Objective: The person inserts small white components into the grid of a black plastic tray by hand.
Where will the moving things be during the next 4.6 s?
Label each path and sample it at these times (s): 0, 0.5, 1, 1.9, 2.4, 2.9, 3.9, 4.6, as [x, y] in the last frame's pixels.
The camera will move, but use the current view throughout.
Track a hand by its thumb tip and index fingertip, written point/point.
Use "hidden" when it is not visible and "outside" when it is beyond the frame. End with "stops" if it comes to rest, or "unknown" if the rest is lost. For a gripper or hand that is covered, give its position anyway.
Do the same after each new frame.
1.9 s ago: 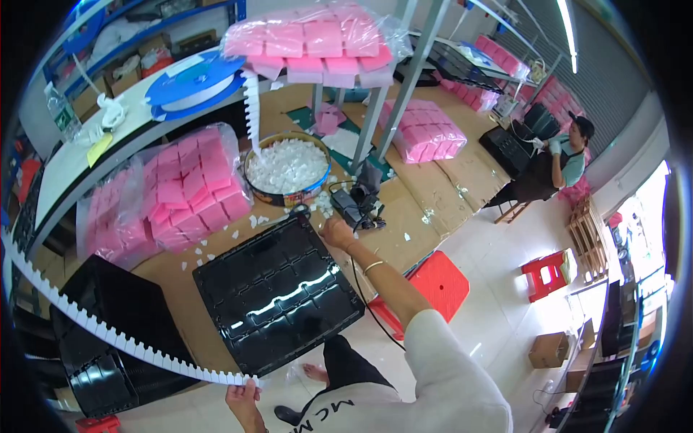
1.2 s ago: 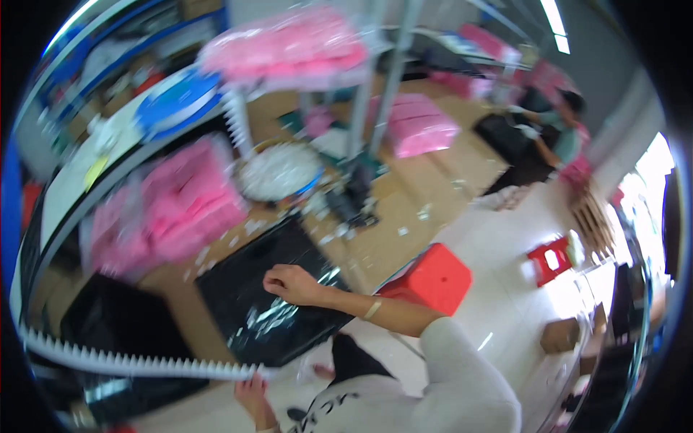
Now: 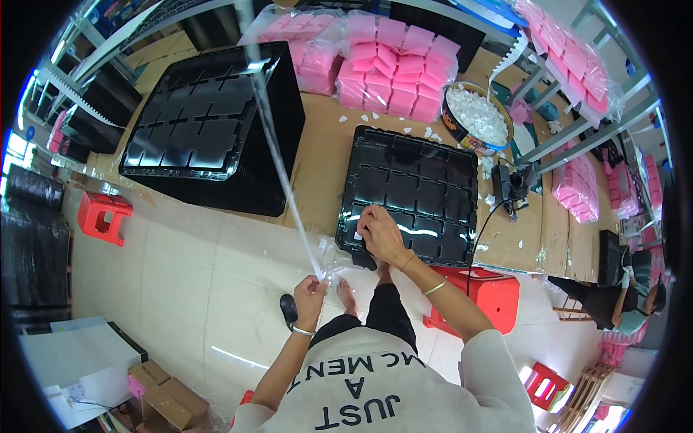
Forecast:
white toothed strip of tabs: [279, 162] [220, 150] [254, 137] [257, 135] [262, 177] [268, 193] [323, 174] [237, 131]
left hand: [327, 280]/[324, 282] [336, 263]/[333, 265] [334, 262]/[333, 262] [361, 269]/[363, 274] [369, 310]/[365, 317] [403, 293]/[401, 291] [427, 279]/[425, 280] [337, 281]/[334, 288]
right hand: [363, 231]/[364, 230] [363, 229]/[364, 227] [358, 244]/[359, 241] [421, 259]/[422, 255] [455, 249]/[456, 249] [453, 250]/[452, 246] [442, 276]/[439, 272] [469, 175]/[468, 173]

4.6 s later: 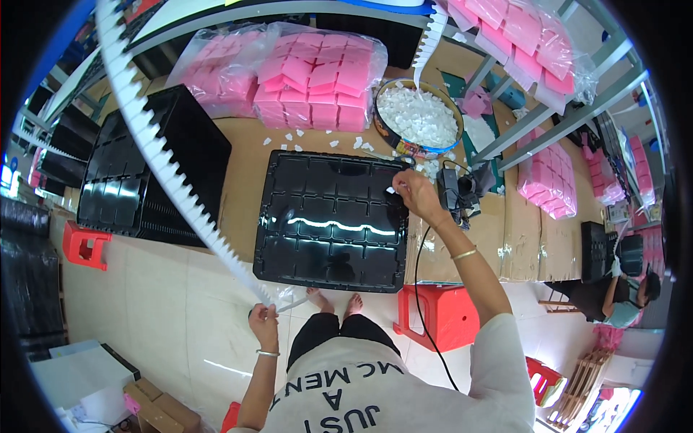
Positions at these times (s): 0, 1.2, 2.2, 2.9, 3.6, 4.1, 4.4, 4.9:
white toothed strip of tabs: [166, 171] [170, 197] [128, 270] [164, 177] [167, 149] [108, 158] stops
left hand: [272, 305]/[270, 311] [306, 284]/[306, 282] [244, 289]/[244, 296] [249, 264]/[249, 264] [229, 279]/[230, 276] [258, 159]/[258, 156] [244, 67]/[232, 57] [237, 39]/[243, 39]
right hand: [399, 186]/[398, 185] [327, 278]/[326, 273] [365, 200]/[367, 198] [278, 272]/[281, 270] [281, 254]/[283, 252] [410, 136]/[410, 138] [427, 175]/[426, 171] [423, 140]/[424, 140]

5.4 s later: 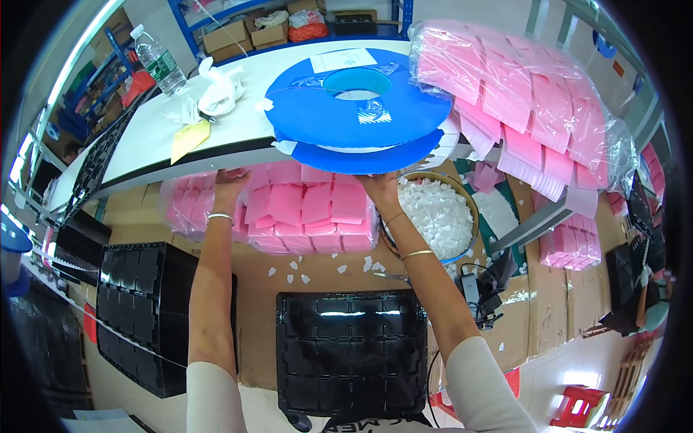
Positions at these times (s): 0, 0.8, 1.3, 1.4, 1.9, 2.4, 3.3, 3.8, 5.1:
pink slotted foam sheet: [309, 189] [322, 270] [344, 342] [345, 347] [349, 357] stops
left hand: [249, 172]/[235, 159] [254, 293]/[265, 286] [279, 376]/[292, 370] [280, 383]/[293, 377] [285, 394]/[300, 388] [288, 391]/[302, 384] [309, 315]/[289, 293] [292, 302]/[270, 283] [325, 407]/[318, 380]
right hand: [350, 171]/[371, 143] [411, 291]/[421, 279] [409, 378]/[402, 371] [408, 383]/[403, 376] [410, 392]/[403, 385] [418, 396]/[405, 385] [403, 316]/[425, 290] [410, 305]/[437, 278] [417, 389]/[435, 351]

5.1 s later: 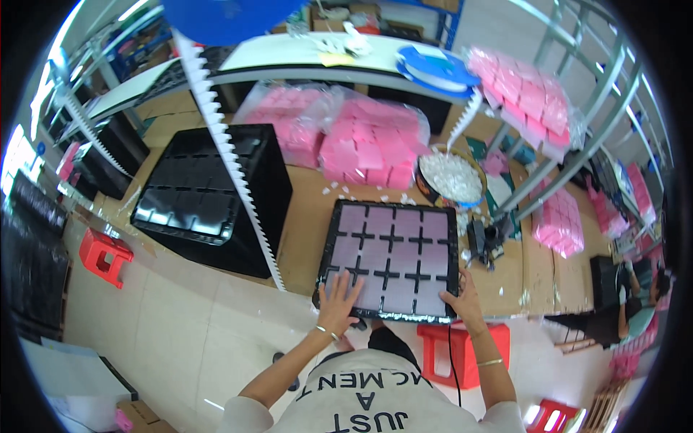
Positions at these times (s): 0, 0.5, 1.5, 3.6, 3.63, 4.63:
white toothed strip of tabs: [231, 162] [231, 162] [231, 162] [234, 203] [235, 202] [187, 272]
black plastic grid tray: [390, 260] [212, 242] [202, 182] stops
left hand: [353, 319]/[359, 279] [199, 338]/[181, 320] [194, 224]/[165, 229] [295, 292]/[303, 296] [299, 293]/[306, 297] [316, 332]/[315, 333]
right hand: [442, 298]/[457, 266] [455, 269]/[438, 214] [341, 251]/[333, 243] [334, 310]/[333, 307] [335, 309]/[335, 307] [357, 218]/[357, 214]

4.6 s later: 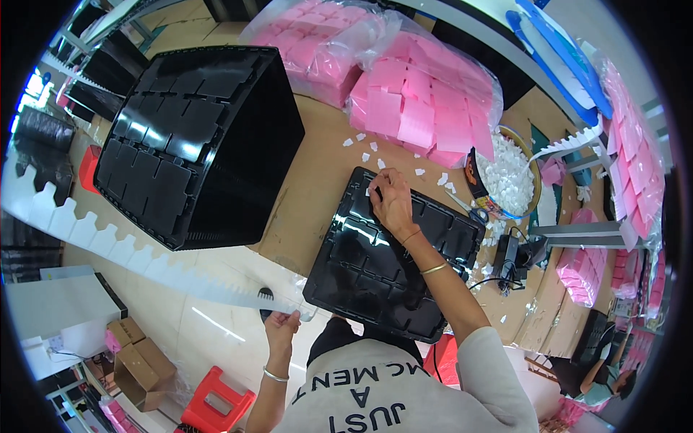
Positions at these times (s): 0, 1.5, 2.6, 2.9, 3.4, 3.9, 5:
white toothed strip of tabs: [146, 263] [288, 159] [256, 141] [237, 147] [252, 138] [270, 164] [210, 225]
left hand: [297, 312]/[295, 313] [314, 294]/[316, 287] [326, 285]/[334, 278] [330, 287]/[338, 285] [320, 284]/[321, 275] [325, 282]/[326, 275] [311, 326]/[308, 321]
right hand: [375, 192]/[376, 188] [331, 302]/[343, 304] [335, 294]/[346, 292] [341, 297]/[347, 289] [339, 287]/[341, 281] [345, 309]/[350, 299] [428, 321]/[428, 320]

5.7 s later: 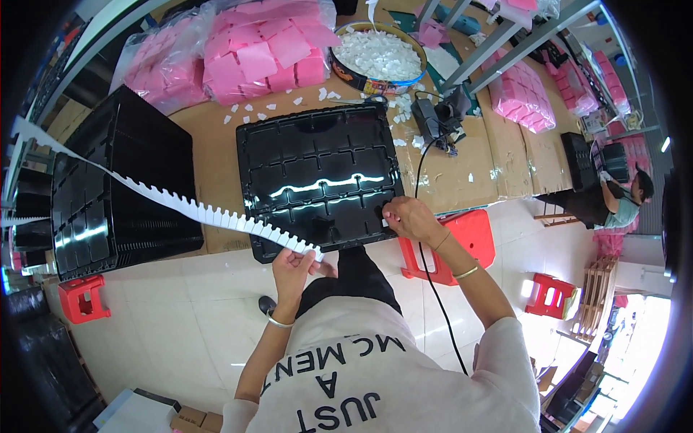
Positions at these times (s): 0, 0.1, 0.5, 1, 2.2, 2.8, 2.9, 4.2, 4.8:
white toothed strip of tabs: [179, 204] [180, 199] [171, 206] [164, 186] [176, 337] [166, 235] [168, 239] [131, 195] [106, 180]
left hand: [312, 251]/[310, 249] [313, 250]/[311, 249] [312, 251]/[309, 250] [318, 256]/[316, 252] [264, 293]/[257, 292] [273, 251]/[273, 253] [276, 248]/[276, 251] [249, 264]/[249, 276] [247, 266]/[248, 266]
right hand: [391, 218]/[390, 214] [390, 216]/[389, 213] [388, 218]/[389, 215] [334, 256]/[333, 248] [372, 119]/[371, 116] [329, 209]/[330, 207] [320, 224]/[323, 222] [263, 133]/[266, 133] [342, 105]/[337, 101]

